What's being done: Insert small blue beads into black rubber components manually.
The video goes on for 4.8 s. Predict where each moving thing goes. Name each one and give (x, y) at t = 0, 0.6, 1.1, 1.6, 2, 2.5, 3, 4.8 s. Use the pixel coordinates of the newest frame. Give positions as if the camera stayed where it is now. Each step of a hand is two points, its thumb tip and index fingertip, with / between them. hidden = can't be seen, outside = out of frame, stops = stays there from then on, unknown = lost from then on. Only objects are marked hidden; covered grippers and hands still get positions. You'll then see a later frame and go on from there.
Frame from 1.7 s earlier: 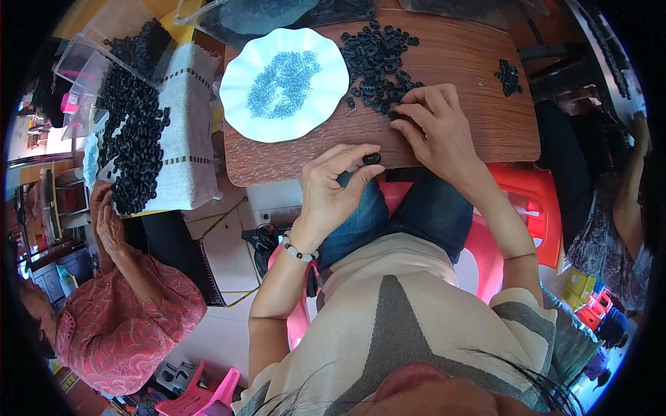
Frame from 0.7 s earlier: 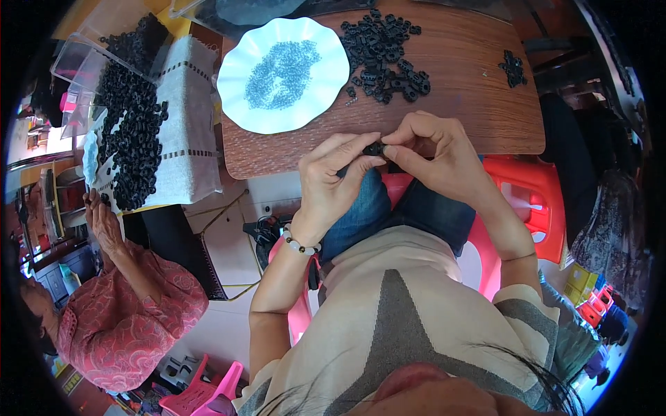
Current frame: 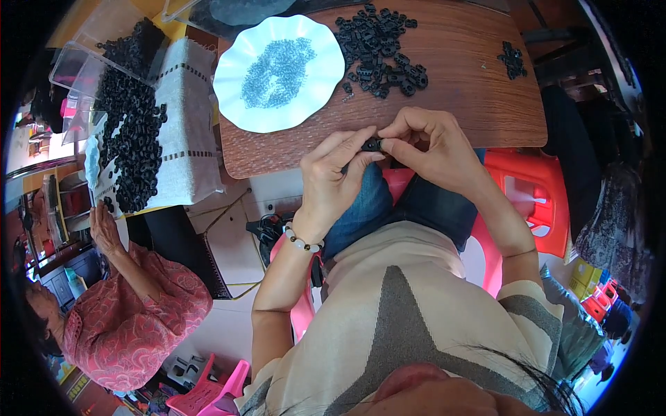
black oval rubber component: (370, 145) (380, 154) (378, 151) (383, 156) (380, 152) (385, 152) (396, 159) hidden
left hand: (372, 154)/(373, 131) (371, 160)/(381, 140) (376, 159)/(381, 138) (373, 161)/(381, 141) (372, 158)/(378, 139) (380, 161)/(388, 138) (386, 166)/(396, 140) (372, 147)/(370, 141)
right hand: (386, 145)/(386, 140) (393, 150)/(395, 151) (392, 149)/(390, 145) (392, 153)/(395, 148) (392, 151)/(390, 143) (403, 133)/(384, 131) (415, 147)/(370, 151) outside

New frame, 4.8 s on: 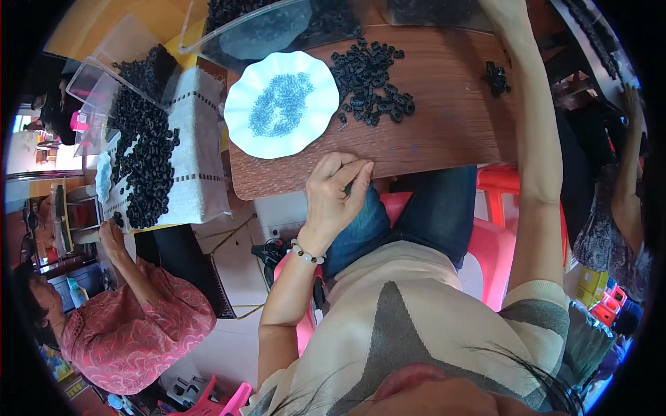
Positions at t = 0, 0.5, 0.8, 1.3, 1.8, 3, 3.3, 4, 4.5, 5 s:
black oval rubber component: hidden hidden hidden hidden (301, 141) (341, 167) (351, 159) (348, 162) (345, 161) (342, 161)
left hand: (367, 168)/(366, 163) (369, 163)/(369, 158) (382, 94)/(376, 86) (386, 55)/(381, 50) (287, 130)/(301, 126) (329, 155)/(350, 145) (362, 165)/(356, 145) (363, 171)/(350, 146) (359, 172)/(352, 152) (357, 167)/(344, 143)
right hand: outside (405, 47)/(399, 38) (431, 67)/(427, 59) (429, 73)/(425, 63) (377, 116)/(372, 107) (364, 151)/(361, 142) (362, 153)/(358, 151) (361, 148)/(361, 148) (344, 166)/(355, 155) (318, 100)/(314, 101)

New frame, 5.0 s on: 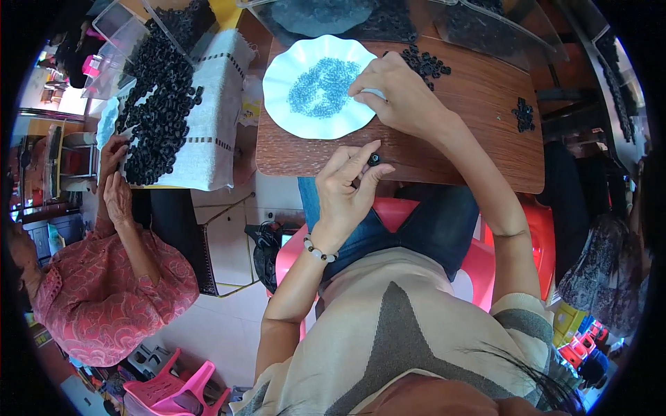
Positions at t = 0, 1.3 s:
right hand: (362, 95)/(356, 95) (392, 171)/(397, 163)

